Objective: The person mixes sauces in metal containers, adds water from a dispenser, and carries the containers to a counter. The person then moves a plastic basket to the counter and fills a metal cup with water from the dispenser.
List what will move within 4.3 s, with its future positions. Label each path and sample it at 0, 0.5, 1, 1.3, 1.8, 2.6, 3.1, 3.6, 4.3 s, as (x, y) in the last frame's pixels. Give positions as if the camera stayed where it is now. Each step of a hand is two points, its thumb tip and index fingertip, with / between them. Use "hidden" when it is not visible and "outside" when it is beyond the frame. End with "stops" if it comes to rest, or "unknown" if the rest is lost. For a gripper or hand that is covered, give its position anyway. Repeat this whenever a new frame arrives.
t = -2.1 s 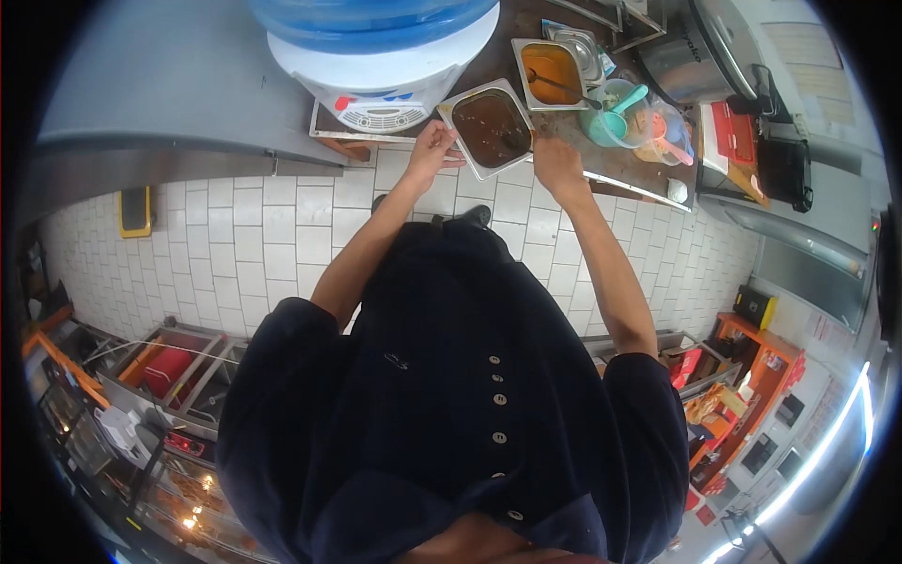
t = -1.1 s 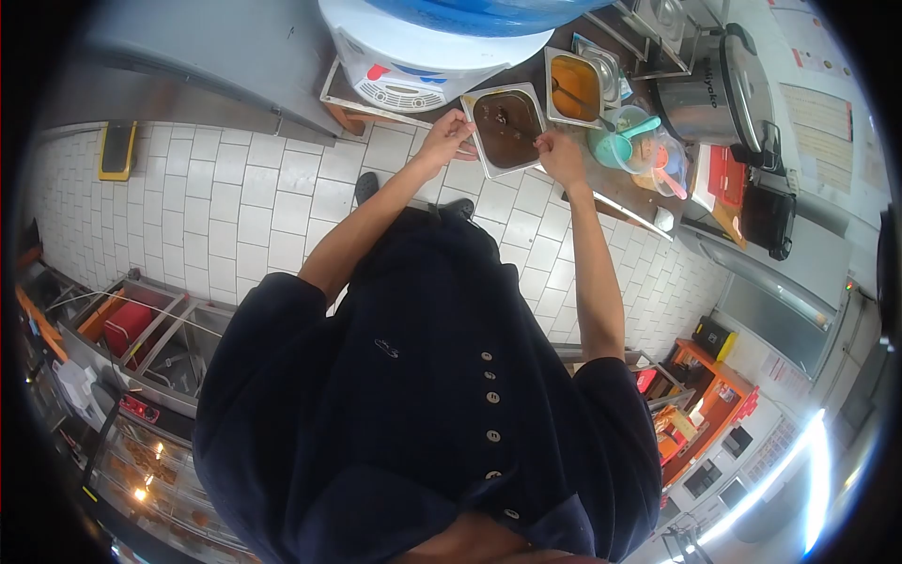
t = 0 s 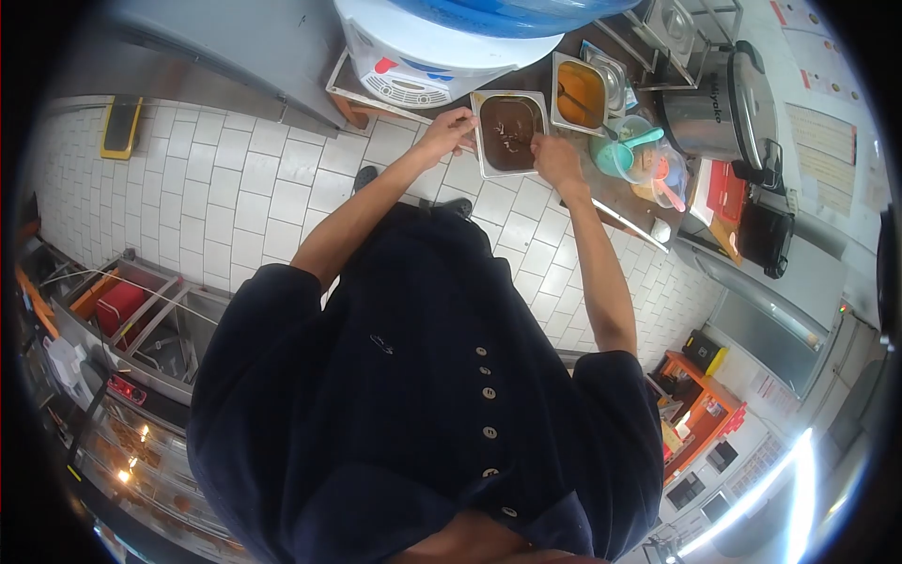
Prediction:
left hand: (476, 119)/(477, 127) (471, 145)/(480, 152) (461, 137)/(473, 134) (462, 134)/(474, 137) (457, 133)/(468, 140) (445, 132)/(457, 139) (443, 136)/(453, 142) (439, 131)/(450, 137) (435, 129)/(446, 134)
right hand: (537, 150)/(537, 150) (561, 146)/(559, 142) (543, 145)/(544, 145) (537, 146)/(540, 147) (540, 148)/(540, 151) (536, 151)/(540, 155) (538, 144)/(541, 147) stops

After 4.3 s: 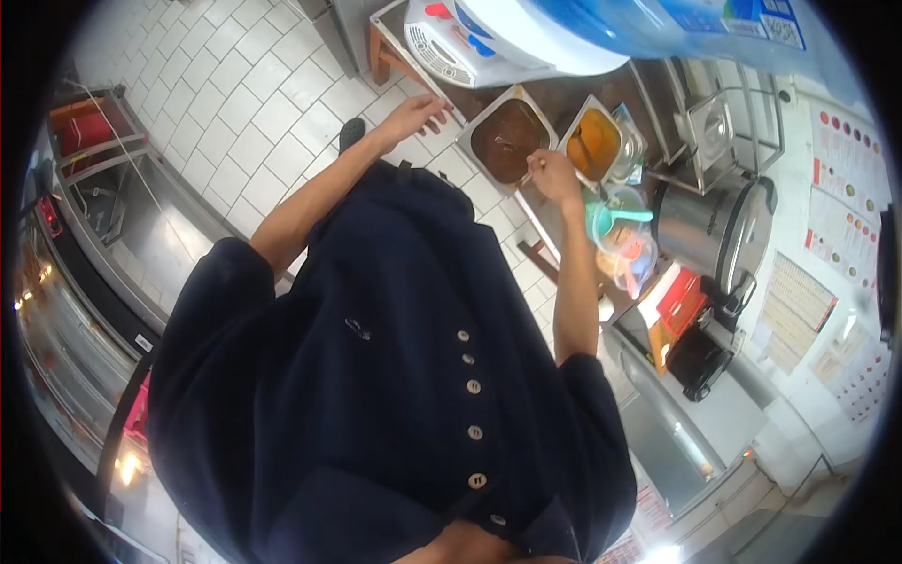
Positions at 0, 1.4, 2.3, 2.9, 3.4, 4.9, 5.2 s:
thin-handled metal spoon: (526, 158) (519, 155) (509, 157) (520, 156) (515, 154) (499, 165) (505, 173)
left hand: (445, 99)/(451, 111) (439, 89)/(446, 101) (438, 103)/(446, 114) (444, 95)/(451, 105) (469, 116)/(468, 127) (451, 101)/(457, 111) (449, 95)/(454, 107)
right hand: (531, 158)/(534, 165) (525, 154)/(528, 165) (515, 162)/(520, 172) (523, 152)/(525, 164) (525, 160)/(525, 168) (510, 175)/(508, 186) (506, 174)/(505, 185)

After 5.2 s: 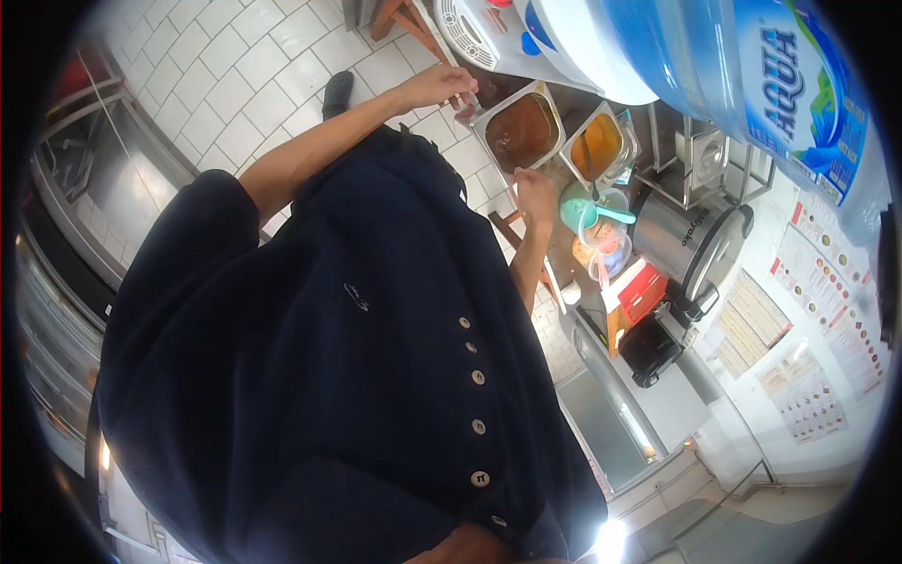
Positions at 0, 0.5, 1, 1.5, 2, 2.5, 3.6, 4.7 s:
thin-handled metal spoon: (513, 165) (511, 157) (516, 155) (517, 143) (518, 142) (514, 147) (527, 153) (532, 141)
left hand: (477, 81)/(477, 92) (467, 75)/(468, 84) (463, 70)/(464, 81) stops
right hand: (514, 167)/(510, 175) (518, 160)/(514, 166) (522, 161)/(515, 167) (521, 150)/(515, 158) (529, 149)/(523, 155) (528, 162)/(522, 164) (536, 162)/(529, 167) (532, 144)/(528, 153)

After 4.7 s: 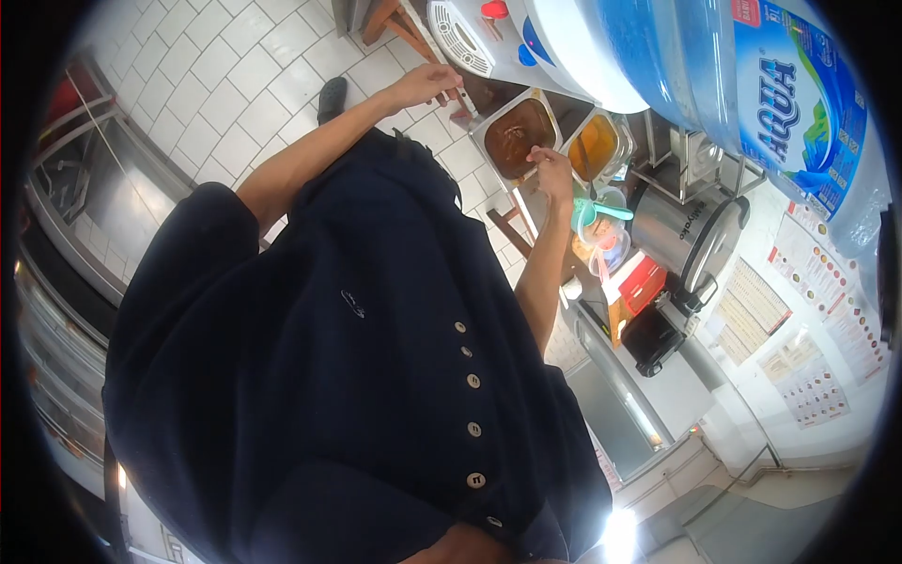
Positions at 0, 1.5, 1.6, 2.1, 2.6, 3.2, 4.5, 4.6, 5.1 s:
thin-handled metal spoon: (530, 147) (511, 165) (508, 156) (512, 160) (537, 144) (528, 131) (544, 153) stops
left hand: (459, 79)/(462, 87) (455, 74)/(456, 83) (454, 74)/(454, 82) (448, 82)/(450, 88) (457, 90)/(455, 97) (458, 94)/(454, 101) (486, 118)/(476, 120) (487, 129)/(479, 134) (484, 128)/(475, 128)
right hand: (530, 150)/(526, 159) (517, 173)/(519, 178) (517, 163)/(516, 171) (528, 170)/(530, 177) (550, 164)/(552, 164) (550, 153)/(547, 156) (599, 195)/(590, 197) (584, 206)/(576, 200) (578, 167)/(571, 163)

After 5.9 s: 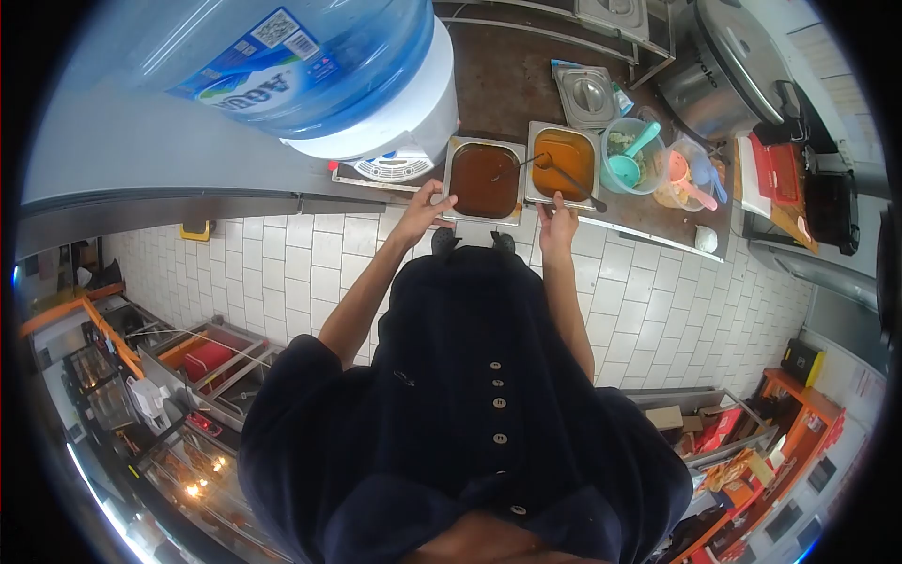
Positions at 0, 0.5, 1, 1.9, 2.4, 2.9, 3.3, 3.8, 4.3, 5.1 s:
square metal pan of brown sauce: (485, 180) (485, 180) (483, 187) (482, 195) (485, 208) (553, 264) (596, 314) (628, 342) (667, 390) (742, 433)
square metal pan of orange sauce: (562, 165) (562, 169) (562, 169) (562, 169) (562, 169) (562, 169) (566, 171) (563, 209) (667, 319) (773, 374)
thin-handled metal spoon: (517, 166) (517, 166) (511, 162) (501, 172) (516, 179) (589, 243) (633, 300) (656, 335) (687, 392) (746, 442)
small black-handled ladle: (567, 178) (566, 180) (566, 180) (566, 180) (566, 180) (566, 180) (573, 183) (568, 228) (669, 331) (771, 379)
left hand: (453, 197)/(448, 195) (449, 171)/(447, 175) (449, 187)/(443, 195) (448, 205)/(441, 205) (443, 207)/(447, 206) (513, 174)/(513, 181) (545, 158)/(545, 153) (537, 192)/(540, 187) (664, 300)/(665, 292) (779, 361)/(777, 360)
right hand: (557, 193)/(561, 193) (497, 219)/(497, 220) (504, 219)/(506, 223) (488, 227)/(494, 217) (489, 250)/(500, 233) (542, 306)/(558, 291) (583, 350)/(599, 337) (614, 373)/(625, 363) (651, 411)/(655, 405) (734, 439)/(732, 440)

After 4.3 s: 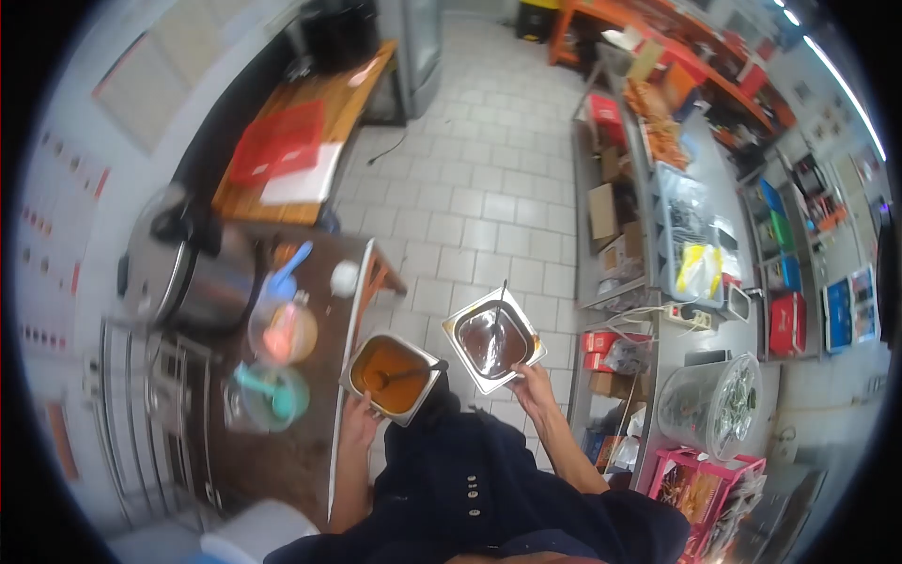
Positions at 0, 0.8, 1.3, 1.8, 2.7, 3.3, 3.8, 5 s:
square metal pan of brown sauce: (495, 340) (587, 141) (582, 62) (583, 17) (631, 13) stops
square metal pan of orange sauce: (392, 378) (510, 94) (531, 30) (548, 3) (612, 13) (626, 30) (638, 41) (635, 34)
thin-handled metal spoon: (500, 303) (600, 117) (589, 48) (591, 8) (637, 8) (638, 10) (637, 7) hidden
small black-handled ladle: (403, 375) (510, 110) (529, 44) (547, 17) (609, 26) (624, 43) (638, 56) hidden
left hand: (366, 392)/(366, 380) (485, 107)/(485, 109) (511, 41)/(509, 43) (533, 11)/(532, 14) (600, 21)/(600, 23) (616, 39)/(615, 43) (625, 49)/(624, 53) (581, 34)/(577, 31)
right hand: (515, 368)/(516, 351) (594, 152)/(598, 152) (589, 65)/(590, 68) (587, 17)/(589, 20) (634, 14)/(635, 15) (637, 16)/(637, 17) (639, 16)/(638, 18) (523, 20)/(520, 20)

